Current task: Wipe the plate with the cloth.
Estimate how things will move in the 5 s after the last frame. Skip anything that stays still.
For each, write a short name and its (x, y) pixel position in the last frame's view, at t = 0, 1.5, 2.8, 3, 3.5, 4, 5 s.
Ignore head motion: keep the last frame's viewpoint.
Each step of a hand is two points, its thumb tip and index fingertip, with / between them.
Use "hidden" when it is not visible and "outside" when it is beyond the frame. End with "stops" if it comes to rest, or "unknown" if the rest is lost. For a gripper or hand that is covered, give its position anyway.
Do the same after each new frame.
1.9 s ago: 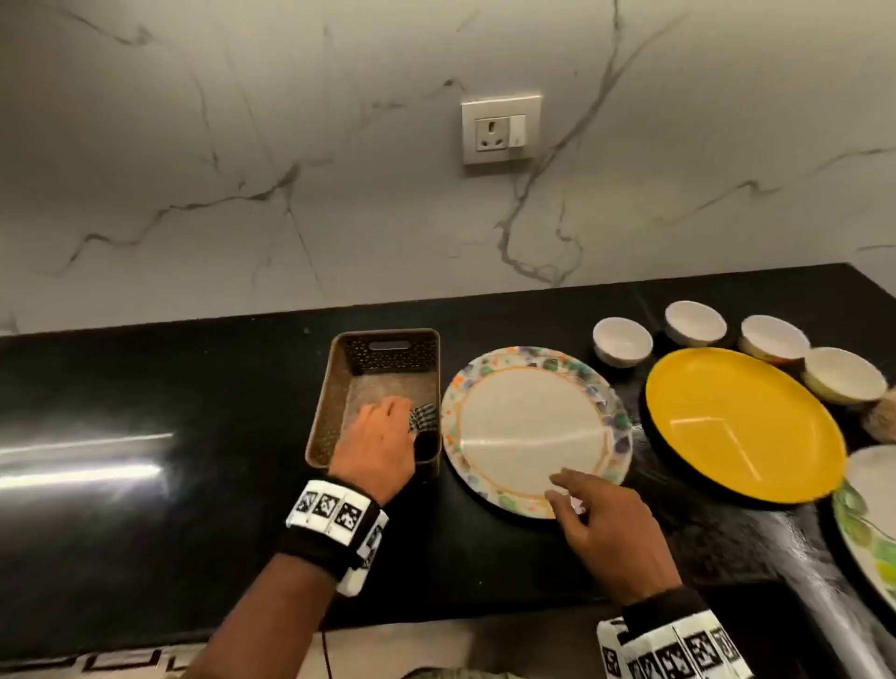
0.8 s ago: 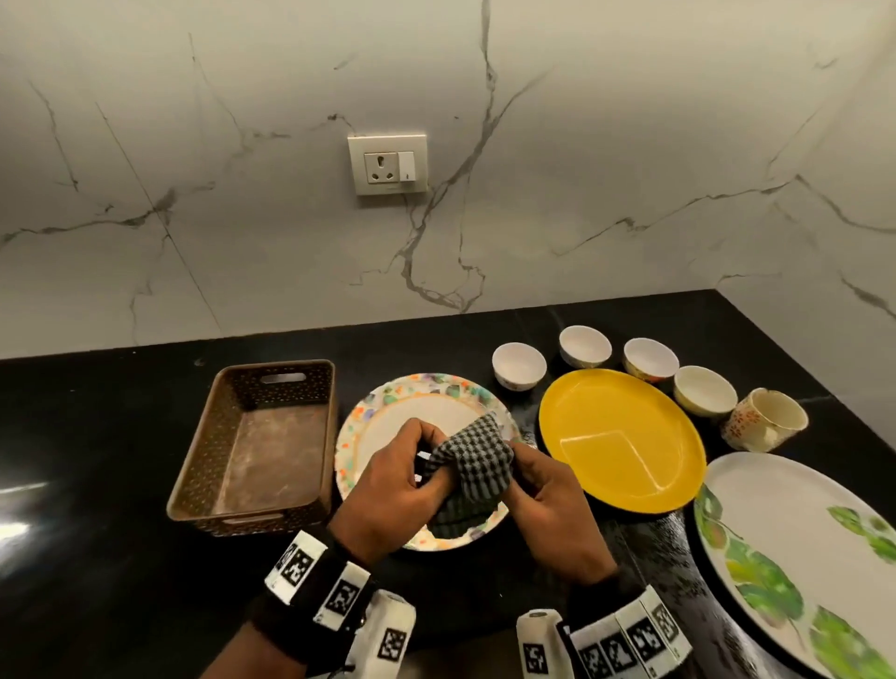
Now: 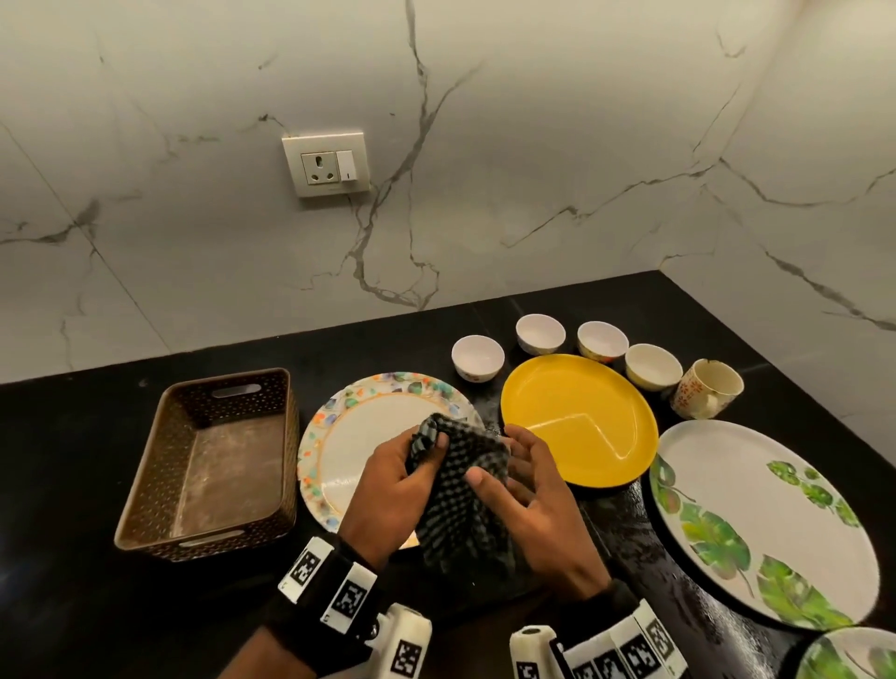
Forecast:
dark checkered cloth: (459, 490) (471, 471) (532, 450) (566, 402) (565, 444) (543, 499) (706, 456)
white plate with multicolored patterned rim: (389, 455) (389, 455) (390, 465) (437, 444) (558, 442) (566, 413) (581, 456)
left hand: (444, 430)/(459, 436) (403, 512)/(408, 489) (313, 491)/(304, 469) (319, 445)/(341, 436) (432, 408)/(467, 424) (449, 372)/(477, 391) (457, 407)/(492, 418)
right hand: (475, 475)/(498, 429) (477, 456)/(477, 440) (544, 443)/(542, 426) (565, 440)/(575, 398) (575, 496)/(584, 431) (564, 567)/(553, 494) (684, 501)/(703, 438)

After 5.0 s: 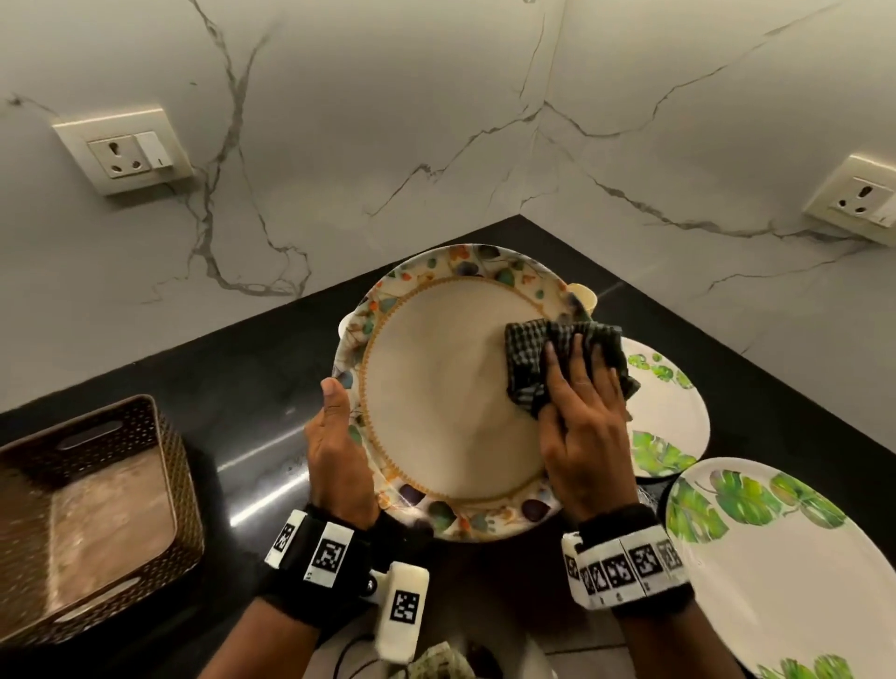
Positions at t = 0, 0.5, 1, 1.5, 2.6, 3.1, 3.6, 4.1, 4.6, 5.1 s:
dark checkered cloth: (560, 361) (527, 375) (437, 371) (436, 442) (426, 463) (507, 323) (422, 464) (599, 372) (582, 367) (526, 393)
white plate with multicolored patterned rim: (465, 392) (467, 395) (496, 422) (420, 354) (445, 355) (498, 403) (418, 357) (467, 325) (447, 341) (429, 358)
left hand: (330, 378)/(372, 380) (335, 372)/(385, 394) (371, 384)/(413, 419) (289, 369)/(330, 364) (322, 362)/(349, 369) (371, 387)/(408, 434) (296, 370)/(328, 375) (350, 358)/(348, 356) (314, 372)/(342, 352) (317, 391)/(332, 369)
right hand: (551, 403)/(556, 347) (531, 418)/(532, 358) (455, 408)/(440, 355) (459, 478)/(432, 431) (458, 513)/(410, 458) (524, 358)/(520, 296) (446, 520)/(427, 449) (556, 396)/(582, 349) (562, 401)/(588, 354) (522, 425)/(531, 368)

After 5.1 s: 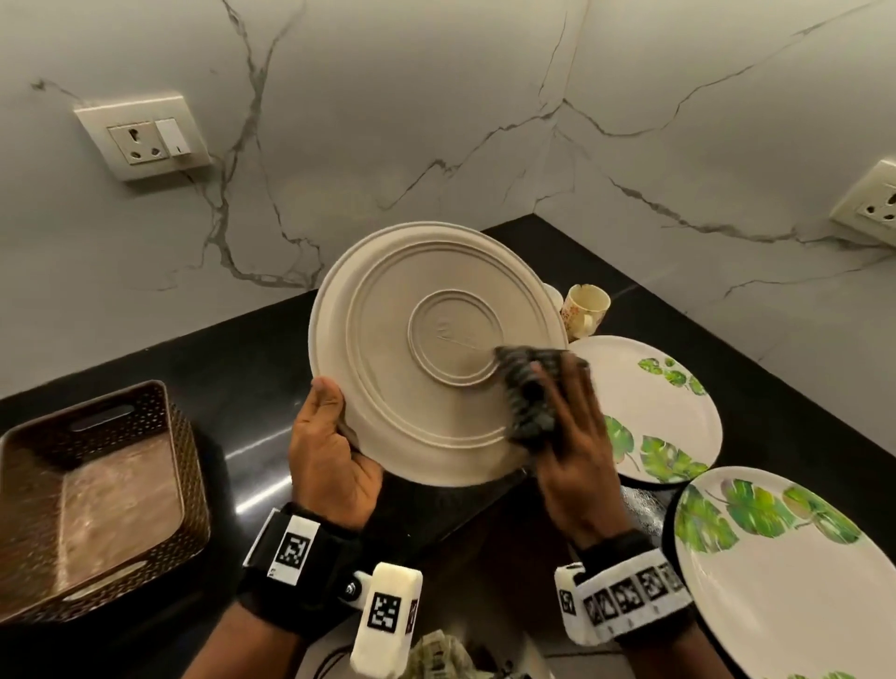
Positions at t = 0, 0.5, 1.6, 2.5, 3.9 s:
dark checkered cloth: (538, 392) (506, 404) (524, 377) (571, 363) (514, 376)
white plate with multicolored patterned rim: (440, 353) (475, 372) (517, 412) (459, 351) (434, 340)
left hand: (328, 381)/(342, 361) (363, 393)/(385, 373) (419, 408)/(439, 398) (329, 373)/(364, 361) (308, 362)/(329, 344)
right hand: (532, 424)/(543, 366) (503, 441)/(512, 381) (502, 415)/(517, 353) (558, 399)/(580, 350) (500, 415)/(510, 357)

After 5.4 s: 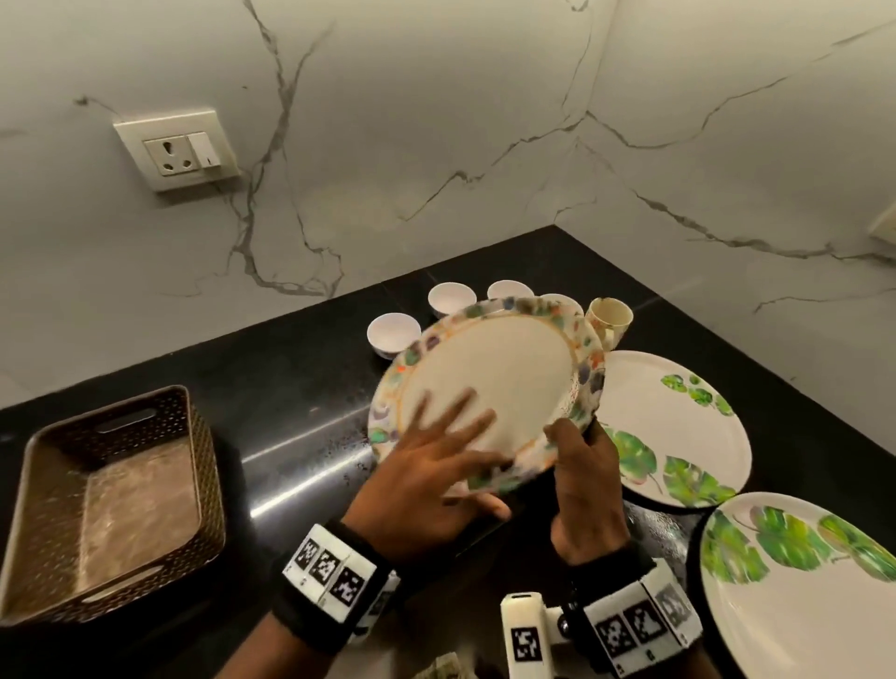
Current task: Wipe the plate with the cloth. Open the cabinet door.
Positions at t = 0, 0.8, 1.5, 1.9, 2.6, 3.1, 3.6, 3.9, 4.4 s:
dark checkered cloth: hidden (498, 347) (471, 384) (401, 527) (543, 471) (535, 475) (561, 495) (561, 495) hidden
white plate with multicolored patterned rim: (487, 392) (475, 427) (428, 434) (358, 421) (343, 520) (362, 497) (365, 432) stops
left hand: (497, 487)/(497, 443) (353, 389)/(378, 419) (282, 416)/(320, 425) (227, 427)/(266, 442) (219, 545)/(250, 546) (272, 523)/(267, 533) (310, 472)/(266, 452) (403, 288)/(378, 262) outside
right hand: (547, 421)/(548, 390) (507, 385)/(524, 318) (507, 407)/(490, 348) (445, 555)/(386, 538) (557, 494)/(522, 458) (550, 490)/(520, 451) (540, 473)/(511, 442) (529, 332)/(503, 298) outside

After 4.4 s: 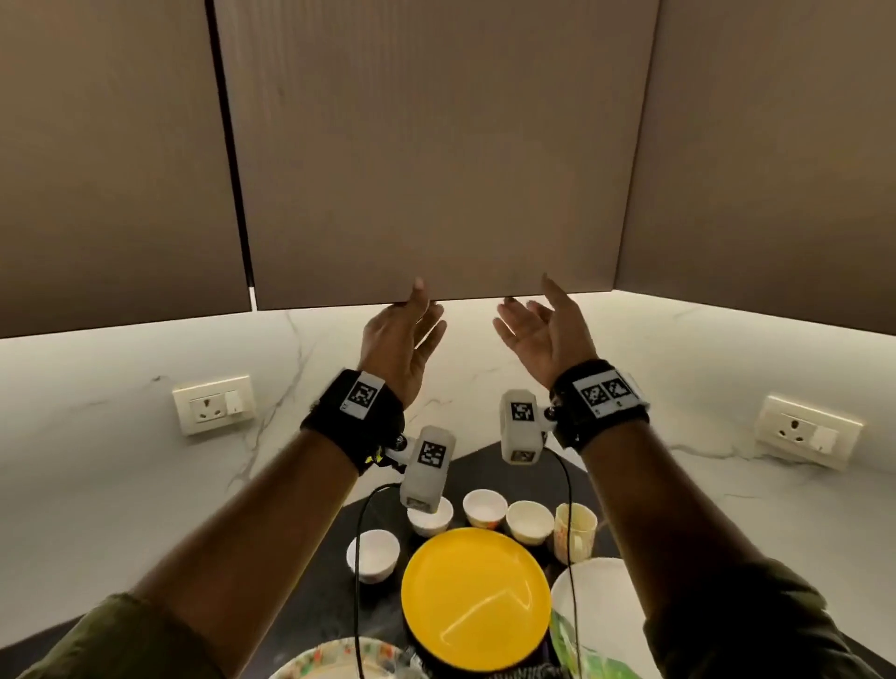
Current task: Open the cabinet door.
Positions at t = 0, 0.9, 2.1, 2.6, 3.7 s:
brown cabinet door, left-hinged: (437, 147) (473, 124) outside outside hidden
left hand: (423, 284)/(431, 300) (464, 343)/(450, 370) (42, 662)/(47, 439) outside (566, 330)/(579, 324)
right hand: (535, 277)/(520, 294) (574, 316)/(576, 296) outside outside (674, 304)/(669, 308)

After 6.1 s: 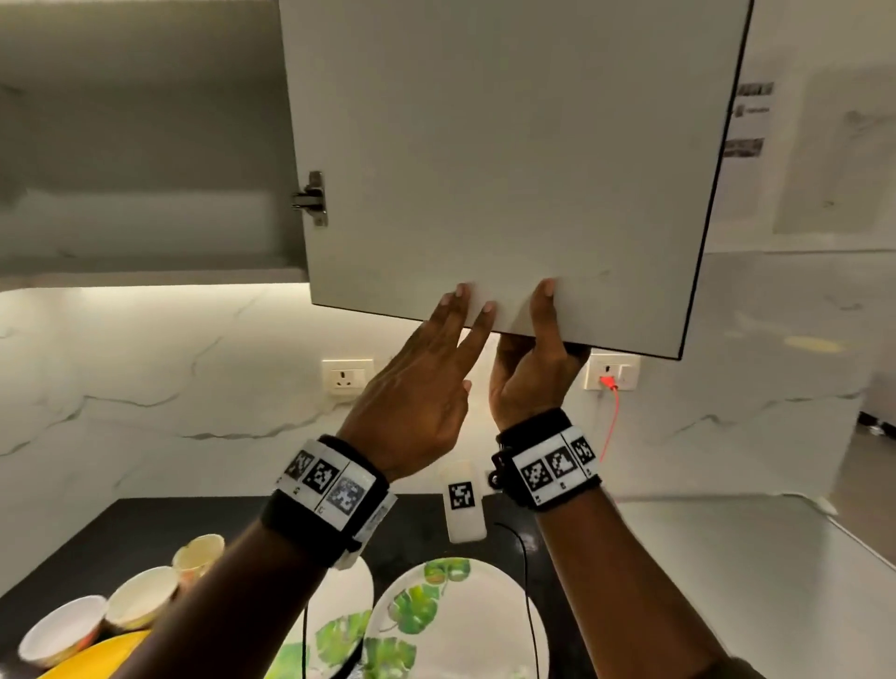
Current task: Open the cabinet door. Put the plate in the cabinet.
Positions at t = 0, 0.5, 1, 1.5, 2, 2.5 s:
brown cabinet door, right-hinged: (511, 168) (514, 218) hidden hidden hidden hidden
left hand: (465, 383)/(481, 304) (439, 391)/(473, 315) (306, 479)/(305, 415) outside outside outside

